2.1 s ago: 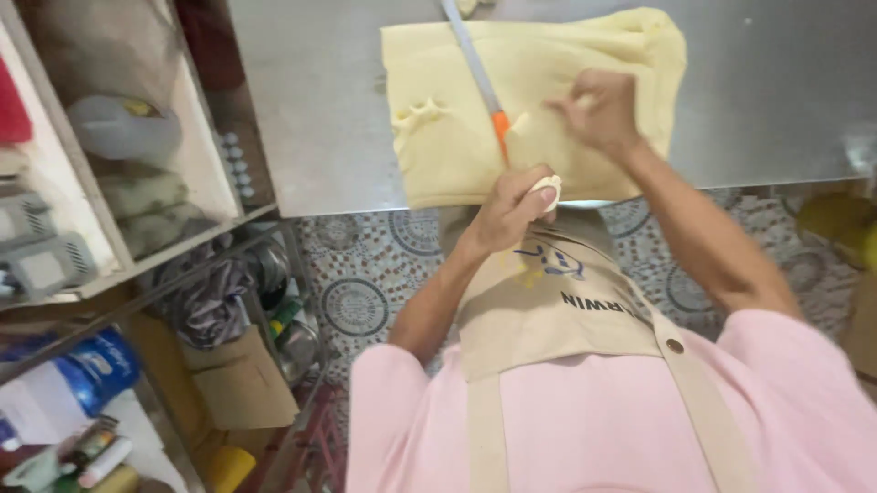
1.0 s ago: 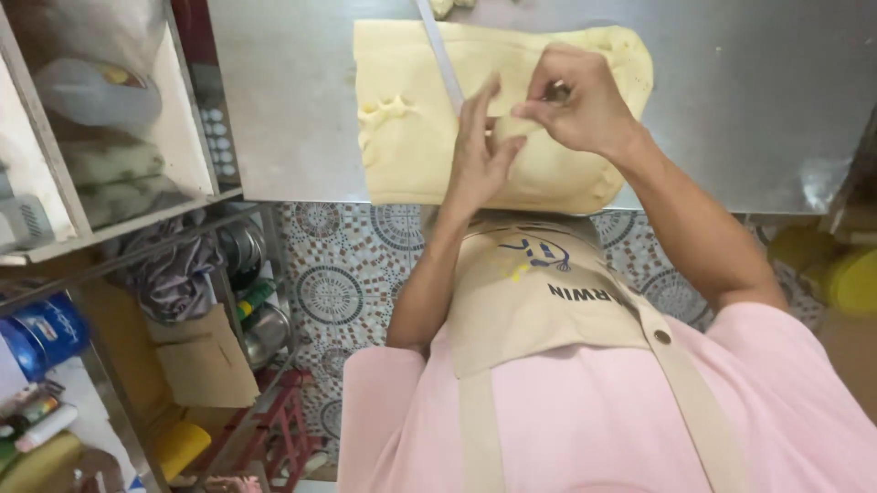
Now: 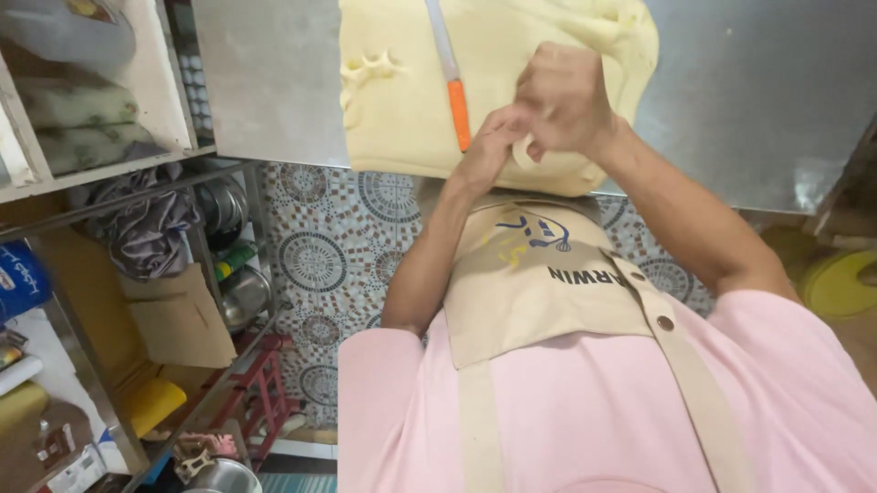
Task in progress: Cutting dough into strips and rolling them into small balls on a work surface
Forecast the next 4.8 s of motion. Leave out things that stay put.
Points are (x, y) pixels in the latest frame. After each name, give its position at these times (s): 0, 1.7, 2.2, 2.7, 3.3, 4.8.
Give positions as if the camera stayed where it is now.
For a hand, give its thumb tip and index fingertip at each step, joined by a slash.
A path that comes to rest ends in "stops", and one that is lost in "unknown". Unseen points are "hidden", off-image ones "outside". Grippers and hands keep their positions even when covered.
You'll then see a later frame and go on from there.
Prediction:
short piece of dough: (523, 148) (511, 155) (423, 171) (438, 175) (393, 218) hidden
left hand: (533, 125)/(536, 135) (515, 145)/(514, 140) (451, 160)/(461, 158) (439, 192)/(430, 134) (398, 222)/(391, 234) unknown

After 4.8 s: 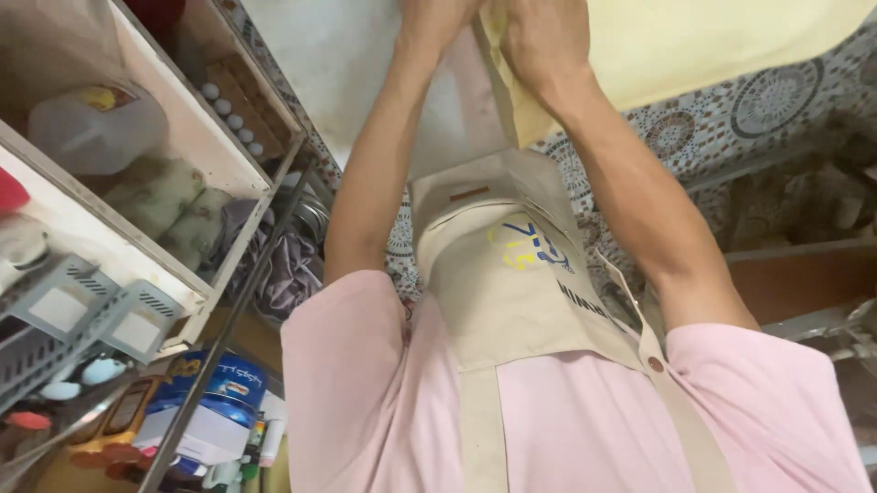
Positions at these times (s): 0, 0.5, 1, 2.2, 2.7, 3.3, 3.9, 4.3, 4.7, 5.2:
orange-handled knife: hidden (562, 197) (640, 192) hidden (527, 215) outside stops
strip of dough: hidden hidden hidden hidden hidden (381, 142) (500, 175) (863, 146) (775, 81) (735, 107)
right hand: (535, 21)/(524, 2) (573, 254)/(573, 205) (614, 237)/(640, 207) unknown

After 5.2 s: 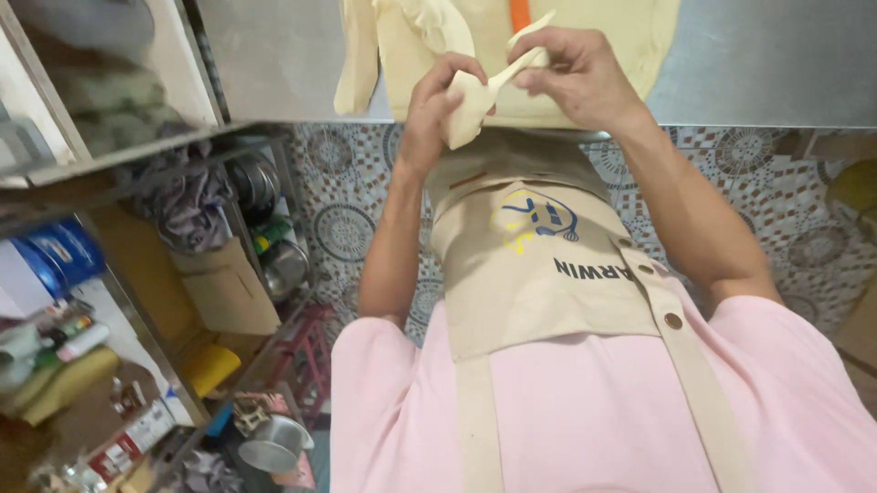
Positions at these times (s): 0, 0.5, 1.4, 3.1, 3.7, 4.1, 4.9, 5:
strip of dough: (466, 101) (461, 57) (398, 13) (422, 58) (418, 28) (445, 26) (407, 19) (421, 19)
left hand: (470, 91)/(485, 83) (496, 87)/(499, 59) (420, 36)/outside (425, 89)/(442, 87) (438, 57)/(423, 23) (473, 57)/outside (437, 30)/(448, 46) (427, 15)/(438, 47)
right hand: (513, 80)/(512, 62) (477, 44)/(492, 44) (415, 6)/outside outside (600, 299)/(608, 365) (651, 183)/(650, 150) outside/(417, 14) outside/(449, 6)

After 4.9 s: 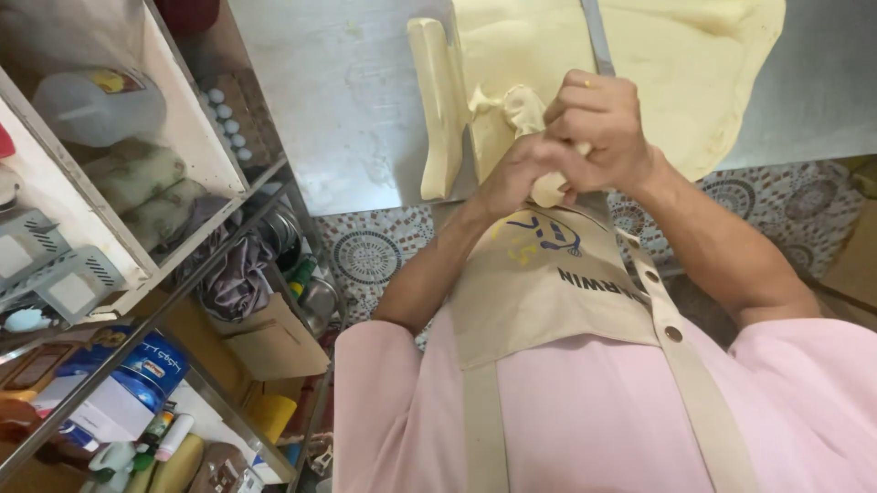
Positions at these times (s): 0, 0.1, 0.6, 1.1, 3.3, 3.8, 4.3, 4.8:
strip of dough: (540, 153) (545, 146) (568, 131) (590, 136) (542, 146) (568, 212) (571, 144) (524, 188)
left hand: (570, 161)/(578, 171) (562, 151)/(565, 170) (591, 133)/(544, 69) (601, 152)/(590, 130) (570, 172)/(565, 141) (590, 199)/(589, 200) (591, 158)/(553, 76) (553, 201)/(542, 179)
right hand: (533, 147)/(548, 147) (549, 104)/(566, 128) (572, 140)/(593, 101) (594, 137)/(622, 129) (595, 26)/(634, 38) (559, 161)/(571, 167) (551, 161)/(561, 134) (579, 71)/(622, 19)

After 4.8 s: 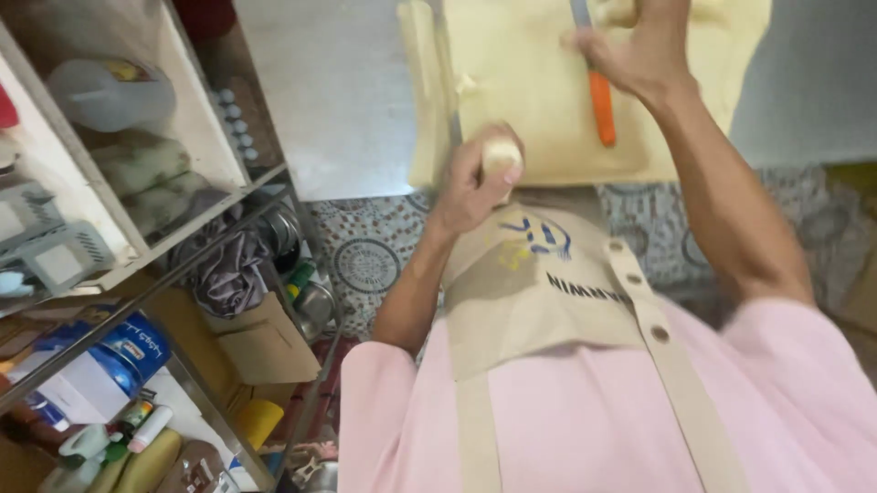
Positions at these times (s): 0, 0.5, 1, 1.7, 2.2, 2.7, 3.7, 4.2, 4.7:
strip of dough: (500, 156) (539, 234) (559, 233) (474, 163) (474, 150) hidden hidden hidden hidden
strip of dough: (429, 93) (429, 93) (429, 93) (429, 93) (429, 93) (456, 88) (386, 116) (399, 138) (560, 114)
left hand: (529, 168)/(519, 147) (557, 202)/(560, 200) (565, 231)/(540, 179) (482, 181)/(488, 158) (472, 149)/(469, 166) (479, 41)/(489, 36) (383, 165)/(366, 126) (382, 191)/(365, 136) (547, 158)/(546, 144)
right hand: (562, 49)/outside (539, 212)/(538, 186) (571, 262)/(549, 191) (525, 68)/(567, 8) (447, 131)/(454, 123) unknown

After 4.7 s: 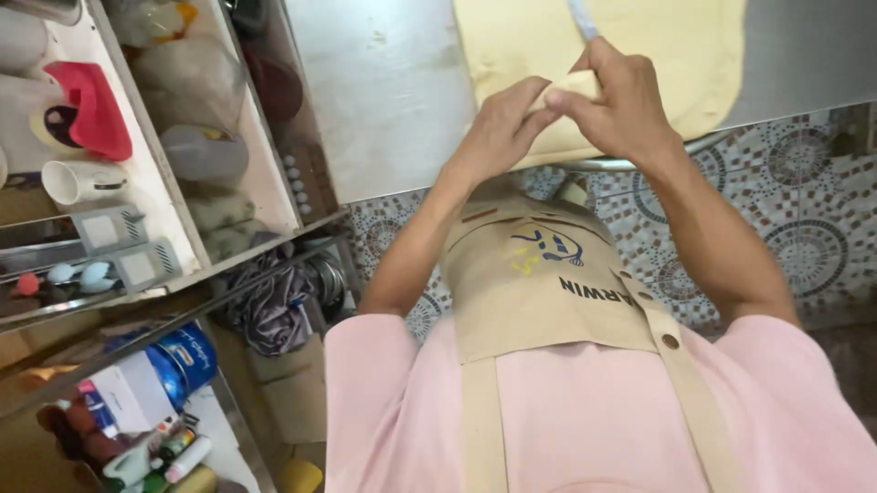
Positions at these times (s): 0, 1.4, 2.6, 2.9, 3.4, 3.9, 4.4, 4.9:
strip of dough: (565, 93) (507, 110) (559, 161) (520, 66) (612, 169) (574, 74) (537, 137) (521, 113)
left hand: (552, 112)/(551, 105) (530, 117)/(507, 59) (569, 114)/(578, 118) (534, 78)/(523, 30) (618, 140)/(637, 143) (609, 99)/(594, 35) (549, 120)/(542, 111) (519, 105)/(527, 101)
right hand: (542, 97)/(569, 86) (561, 58)/outside (541, 81)/(554, 91) (563, 24)/outside (619, 112)/(637, 113) (598, 96)/(603, 64) (566, 20)/(582, 12) (491, 66)/(509, 59)

